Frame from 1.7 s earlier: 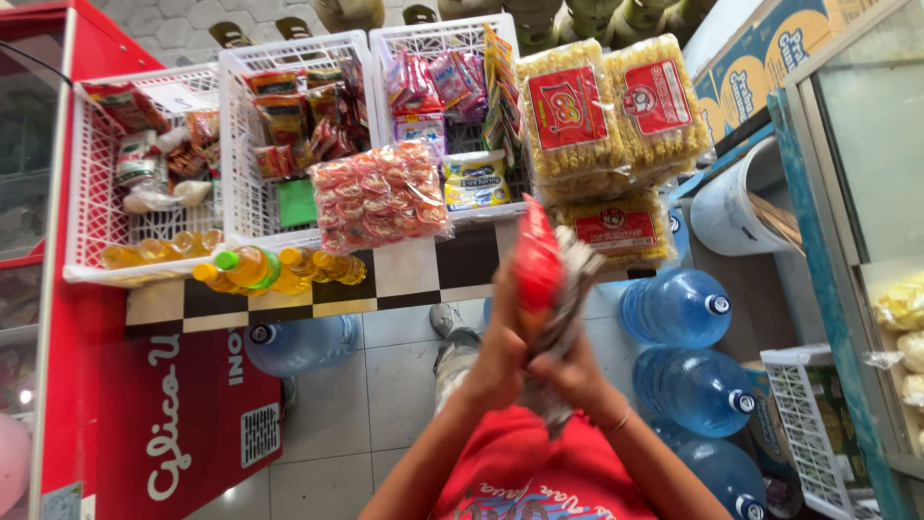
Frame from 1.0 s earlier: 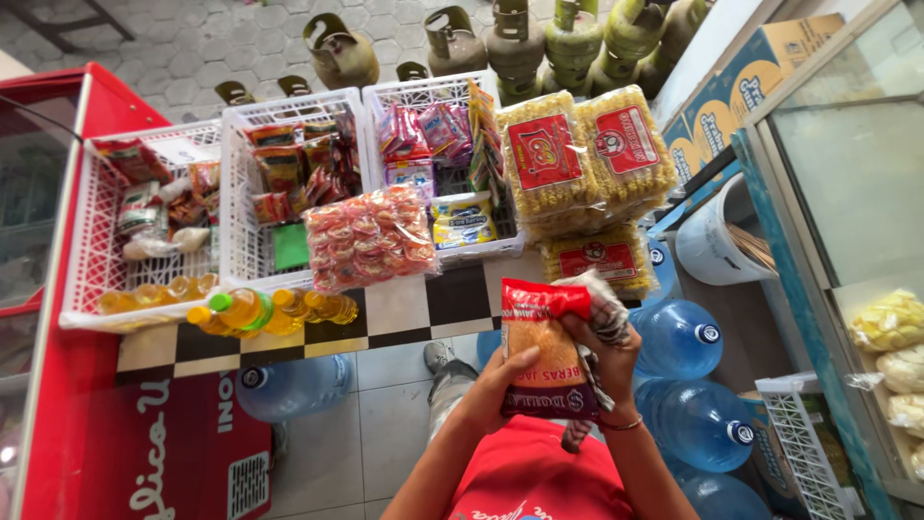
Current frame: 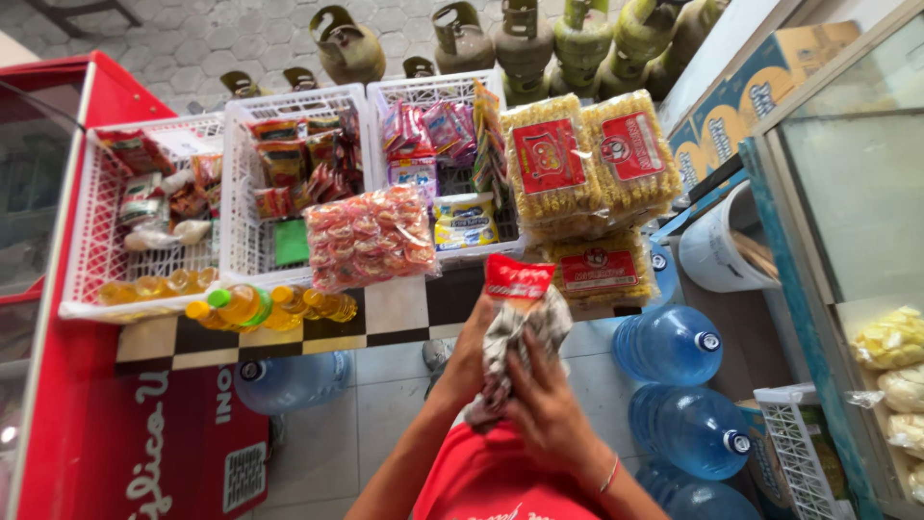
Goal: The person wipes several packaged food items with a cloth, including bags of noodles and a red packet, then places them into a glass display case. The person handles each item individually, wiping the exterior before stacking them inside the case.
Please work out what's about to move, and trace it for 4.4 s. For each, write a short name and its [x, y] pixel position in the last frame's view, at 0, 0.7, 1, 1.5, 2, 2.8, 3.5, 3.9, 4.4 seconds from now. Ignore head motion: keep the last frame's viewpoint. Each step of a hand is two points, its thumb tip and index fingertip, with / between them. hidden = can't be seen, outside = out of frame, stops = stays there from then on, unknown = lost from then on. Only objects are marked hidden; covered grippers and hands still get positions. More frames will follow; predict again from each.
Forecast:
red and purple packet of orange grain: [514, 300] [509, 305] [508, 315] [505, 333] [495, 302] [522, 364] [466, 286] [467, 313] [362, 338]
checkered cloth: [523, 347] [531, 364] [535, 371] [575, 353] [584, 380] [604, 355] [497, 316] [519, 314] [497, 309]
left hand: [480, 304]/[508, 291] [494, 318]/[522, 322] [494, 324]/[514, 309] [508, 340]/[525, 324] [479, 335]/[476, 305] [495, 360]/[533, 347] [451, 325]/[473, 305] [460, 364]/[472, 349] [345, 383]/[362, 352]
right hand: [505, 401]/[507, 347] [537, 350]/[534, 312] [523, 346]/[525, 302] [582, 329]/[577, 304] [559, 354]/[570, 326] [577, 316]/[593, 268] [493, 375]/[494, 323] [514, 320]/[504, 297] [519, 285]/[496, 282]

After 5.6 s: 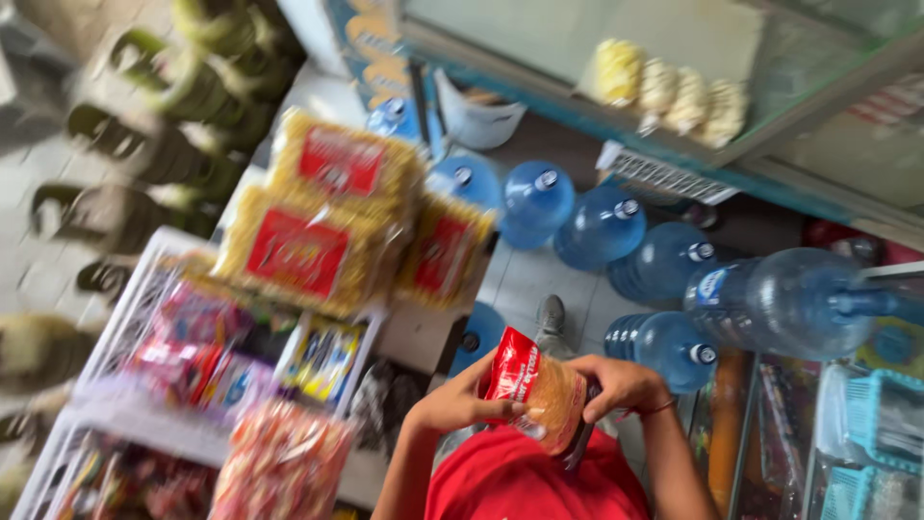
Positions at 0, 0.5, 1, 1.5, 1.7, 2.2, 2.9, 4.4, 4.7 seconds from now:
red and purple packet of orange grain: [539, 393] [671, 146] [557, 11] [549, 29] [549, 32] [531, 17] stops
clear bag of pink crackers: [282, 465] [282, 465] [282, 465] [282, 465] [282, 465] [282, 465] [265, 445] [399, 404] [367, 443]
left hand: [528, 410]/[536, 349] [611, 183]/[608, 178] [630, 117]/[622, 115] [602, 136]/[599, 138] [599, 123]/[596, 125] [522, 220]/[533, 227] [284, 490]/[271, 494] [390, 450]/[362, 418] [357, 496]/[336, 482]
right hand: [589, 419]/[544, 385] [685, 151]/[669, 150] [563, 3]/[563, 13] [560, 30]/outside [553, 57]/[541, 18] [572, 103]/[572, 101] [392, 395]/[364, 381] [353, 354]/[343, 359] [393, 326]/[384, 300]

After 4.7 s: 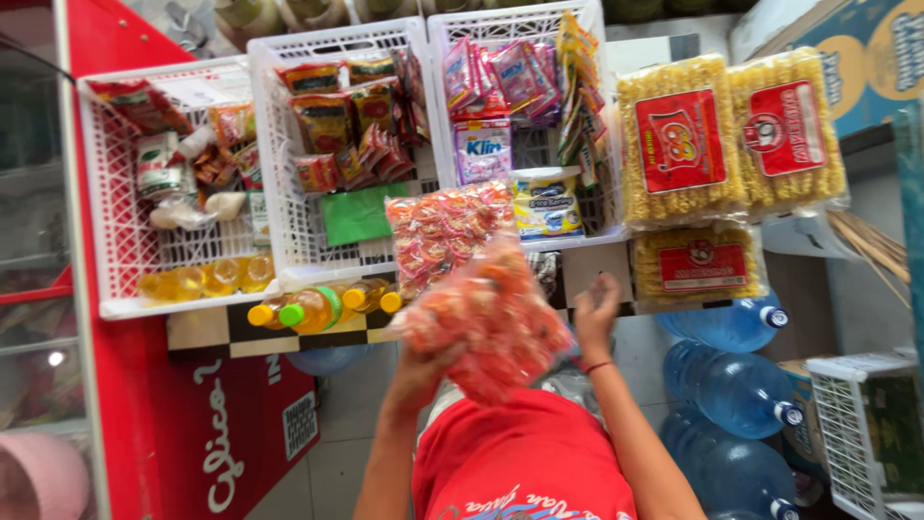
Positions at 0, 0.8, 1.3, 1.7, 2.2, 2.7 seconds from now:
checkered cloth: [544, 272] [576, 317] [671, 336] [679, 344] [693, 363] [661, 383]
clear bag of pink crackers: [484, 321] [474, 277] [509, 272] [565, 285] [586, 292] [562, 236]
left hand: [462, 348]/[458, 318] [453, 300]/[439, 272] [527, 327]/[527, 296] [578, 353]/[576, 337] [595, 357]/[598, 349] [567, 331]/[570, 332]
right hand: [583, 284]/[603, 263] [594, 319]/[592, 307] [544, 353]/[558, 296] [609, 344]/[621, 311] [628, 338]/[670, 265] [628, 345]/[646, 290]

